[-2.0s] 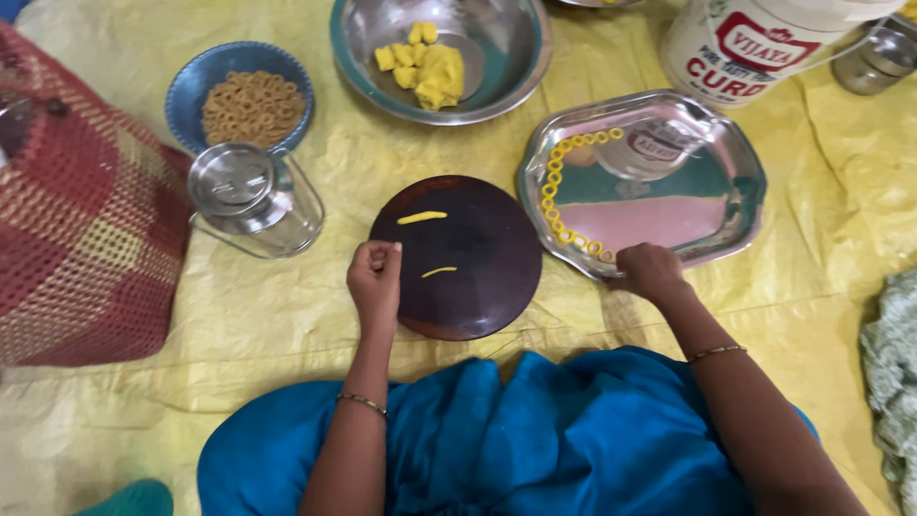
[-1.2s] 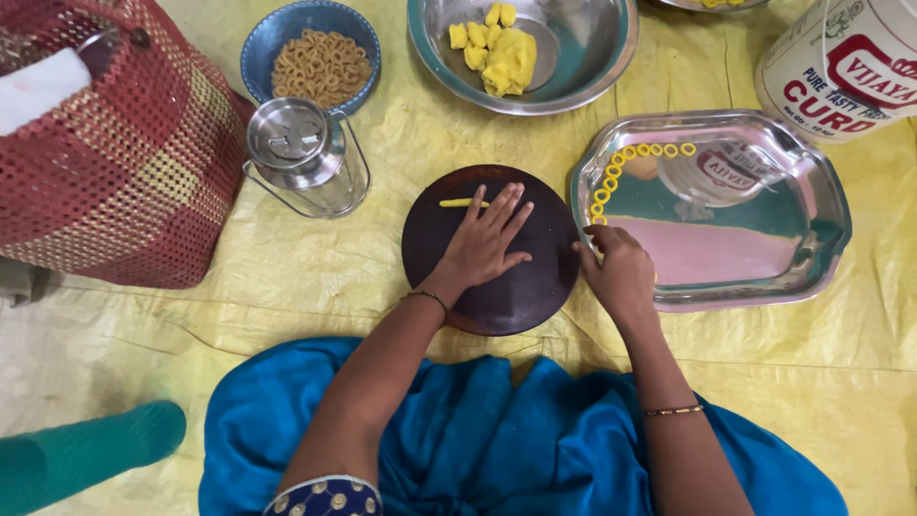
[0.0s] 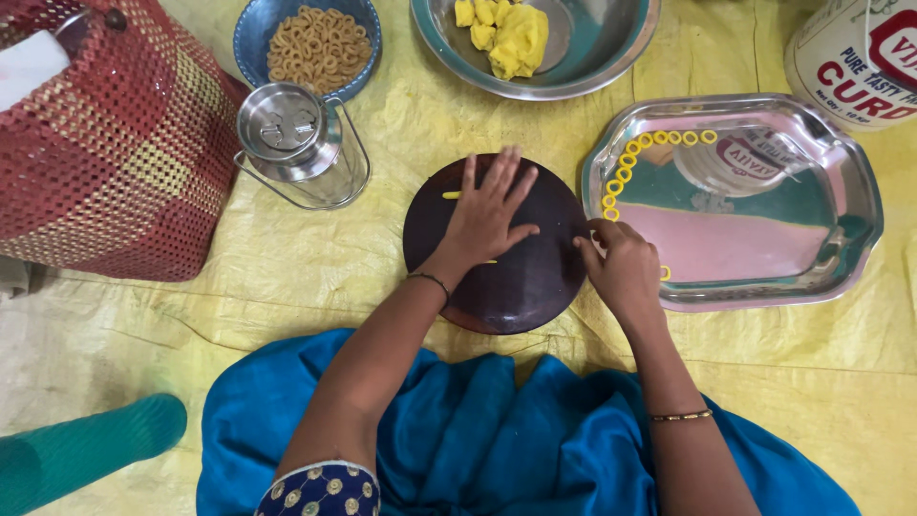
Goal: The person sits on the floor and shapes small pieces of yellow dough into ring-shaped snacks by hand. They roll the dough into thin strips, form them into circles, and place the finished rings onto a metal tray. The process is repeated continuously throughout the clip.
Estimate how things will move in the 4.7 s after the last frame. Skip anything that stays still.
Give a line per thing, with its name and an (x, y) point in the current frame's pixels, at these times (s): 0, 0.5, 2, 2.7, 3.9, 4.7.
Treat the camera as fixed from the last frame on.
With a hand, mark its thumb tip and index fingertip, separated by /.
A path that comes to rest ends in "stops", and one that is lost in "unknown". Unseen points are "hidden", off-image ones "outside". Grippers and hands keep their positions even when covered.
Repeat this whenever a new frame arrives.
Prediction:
thin yellow dough strip / ring: (489, 261) hidden (484, 250) (507, 249) (487, 238) (494, 245)
left hand: (539, 231)/(535, 168) (550, 301)/(557, 240) (471, 249)/(476, 240) (489, 237)/(498, 232) (520, 290)/(472, 237) (529, 291)/(478, 240)
right hand: (578, 239)/(591, 227) (577, 243)/(589, 231) (499, 295)/(497, 264) (529, 252)/(525, 245) (556, 235)/(563, 219) (551, 236)/(559, 224)

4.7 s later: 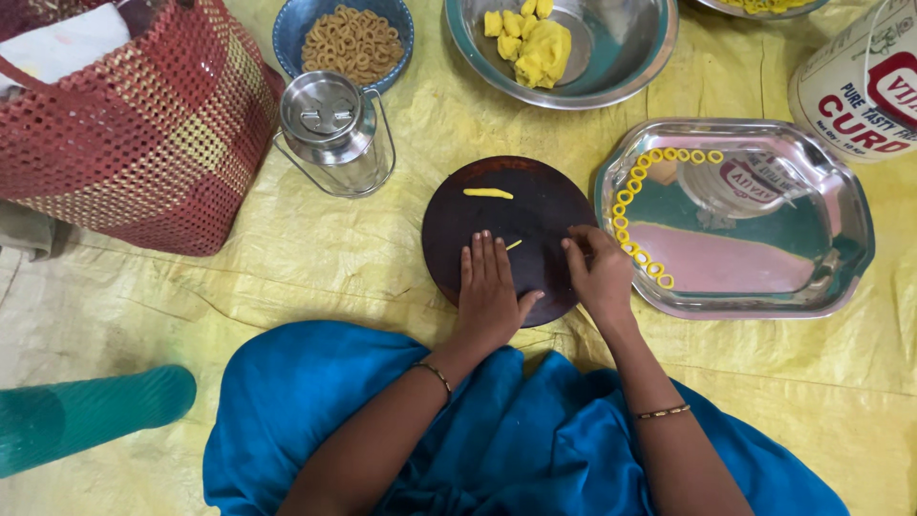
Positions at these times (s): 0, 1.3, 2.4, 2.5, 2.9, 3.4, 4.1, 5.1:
thin yellow dough strip / ring: (510, 247) (515, 272) (521, 247) (521, 245) (527, 246) (538, 251) (531, 253) (528, 247)
left hand: (540, 293)/(496, 240) (561, 334)/(531, 278) (515, 242)/(520, 233) (514, 242)/(520, 234) (511, 235)/(521, 235) (522, 245)/(525, 241) stops
right hand: (567, 241)/(575, 231) (567, 242)/(574, 231) (547, 265)/(544, 246) (532, 274)/(531, 253) (542, 260)/(540, 251) (549, 251)/(545, 239) (542, 252)/(544, 241) (537, 254)/(538, 249)

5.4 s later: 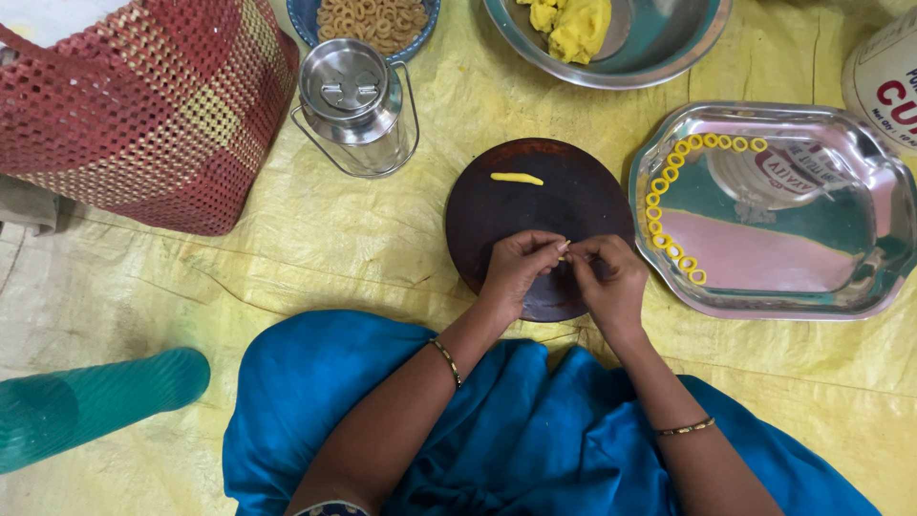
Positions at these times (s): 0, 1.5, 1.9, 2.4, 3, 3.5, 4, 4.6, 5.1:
thin yellow dough strip / ring: (565, 248) (560, 270) (561, 263) (562, 273) (568, 245) (566, 245) (556, 251) (571, 244) (580, 247)
left hand: (562, 246)/(565, 242) (560, 264)/(560, 265) (562, 256)/(563, 261) (567, 262)/(564, 272) (562, 249)/(570, 247) (562, 248)/(570, 245) (558, 238)/(560, 249) (563, 241)/(573, 248) (576, 256)/(572, 249)
right hand: (575, 254)/(575, 250) (569, 266)/(571, 239) (573, 266)/(573, 237) (574, 270)/(571, 242) (597, 245)/(596, 223) (595, 243)/(593, 225) (592, 246)/(590, 229) (577, 259)/(583, 234) (592, 256)/(591, 237)

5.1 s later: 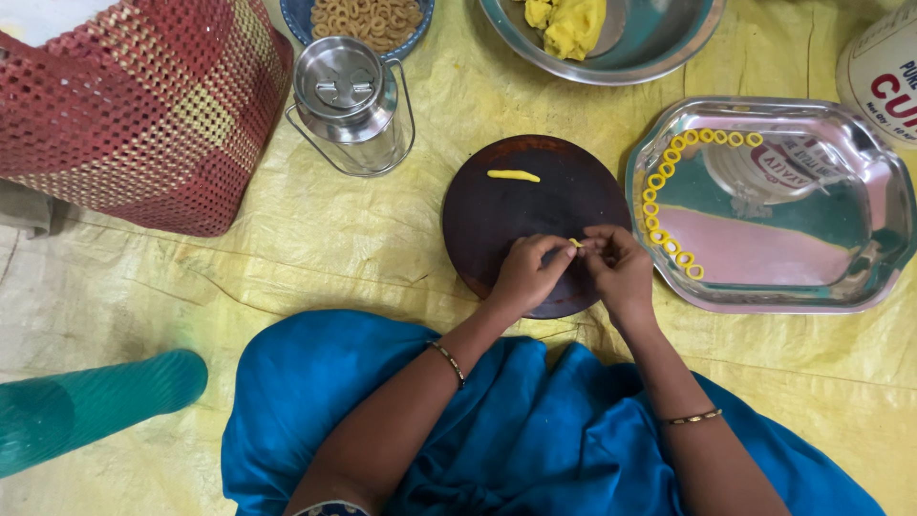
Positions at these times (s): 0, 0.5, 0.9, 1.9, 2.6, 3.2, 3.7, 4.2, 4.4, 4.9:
thin yellow dough strip / ring: (576, 244) (569, 249) (567, 249) (565, 252) (564, 256) (563, 264) (568, 255) (560, 256) (557, 250) (548, 250)
left hand: (572, 252)/(568, 246) (557, 237)/(559, 230) (564, 245)/(566, 245) (559, 243)/(562, 246) (555, 238)/(558, 250) (561, 261)/(559, 266) (558, 243)/(563, 254) (553, 243)/(557, 252) (560, 247)/(557, 251) (543, 235)/(525, 239)
right hand: (588, 252)/(587, 234) (579, 255)/(581, 233) (572, 257)/(574, 239) (570, 256)/(573, 245) (572, 258)/(575, 248) (566, 272)/(569, 253) (581, 255)/(573, 237) (580, 260)/(563, 243) (584, 252)/(584, 215) (577, 253)/(582, 249)

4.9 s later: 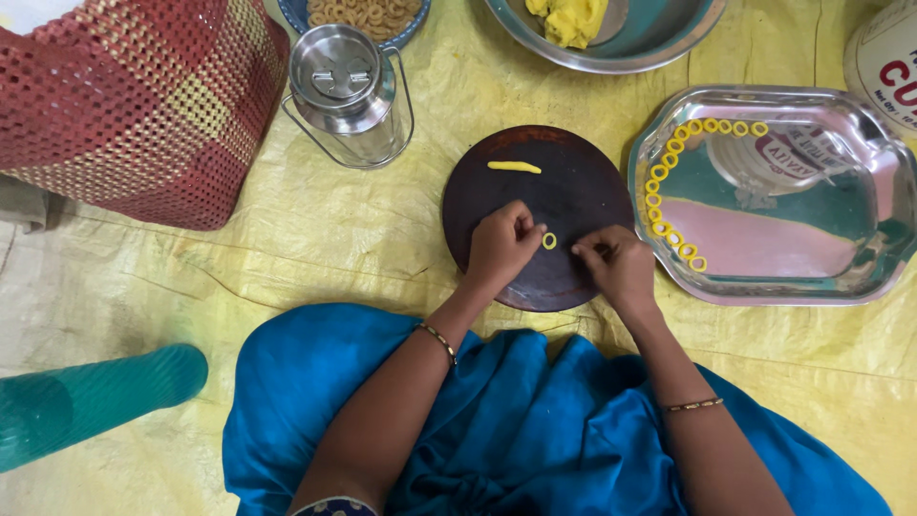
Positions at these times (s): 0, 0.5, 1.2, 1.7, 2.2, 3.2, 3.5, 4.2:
left hand: (545, 226)/(527, 230) (545, 218)/(522, 174) (535, 213)/(520, 183) (537, 215)/(527, 205) (539, 218)/(532, 214) (542, 225)/(547, 219) (560, 239)/(561, 226) (553, 223)/(558, 237)
right hand: (579, 245)/(585, 241) (585, 235)/(585, 219) (587, 237)/(594, 221) (553, 252)/(553, 242) (546, 261)/(555, 244) (566, 239)/(562, 236) (571, 236)/(564, 238) (563, 242)/(563, 228)

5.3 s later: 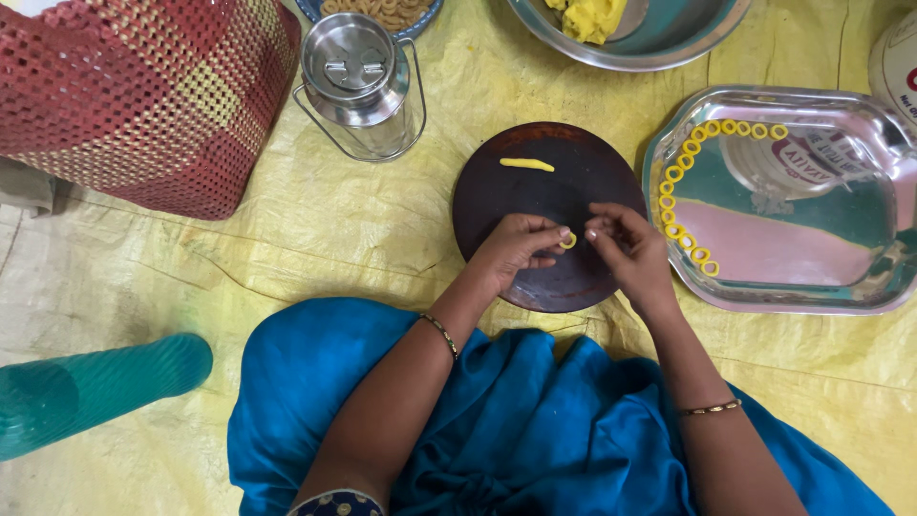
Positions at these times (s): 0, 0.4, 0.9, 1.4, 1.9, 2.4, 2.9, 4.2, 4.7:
thin yellow dough strip / ring: (567, 239) (564, 238) (564, 230) (598, 222) (642, 210) (733, 245) (790, 266) (754, 234) (754, 234)
left hand: (566, 231)/(567, 239) (560, 225)/(565, 235) (560, 216)/(564, 229) (577, 240)/(580, 229) (561, 222)/(568, 209) (558, 212)/(545, 164) (559, 214)/(552, 173) (559, 210)/(557, 190) (556, 208)/(555, 194)
right hand: (589, 235)/(592, 210) (578, 242)/(573, 228) (583, 239)/(583, 217) (596, 231)/(583, 214) (635, 218)/(631, 204) (744, 263)/(741, 254) (741, 272)/(735, 265) (734, 280)/(733, 277) (742, 283)/(748, 282)

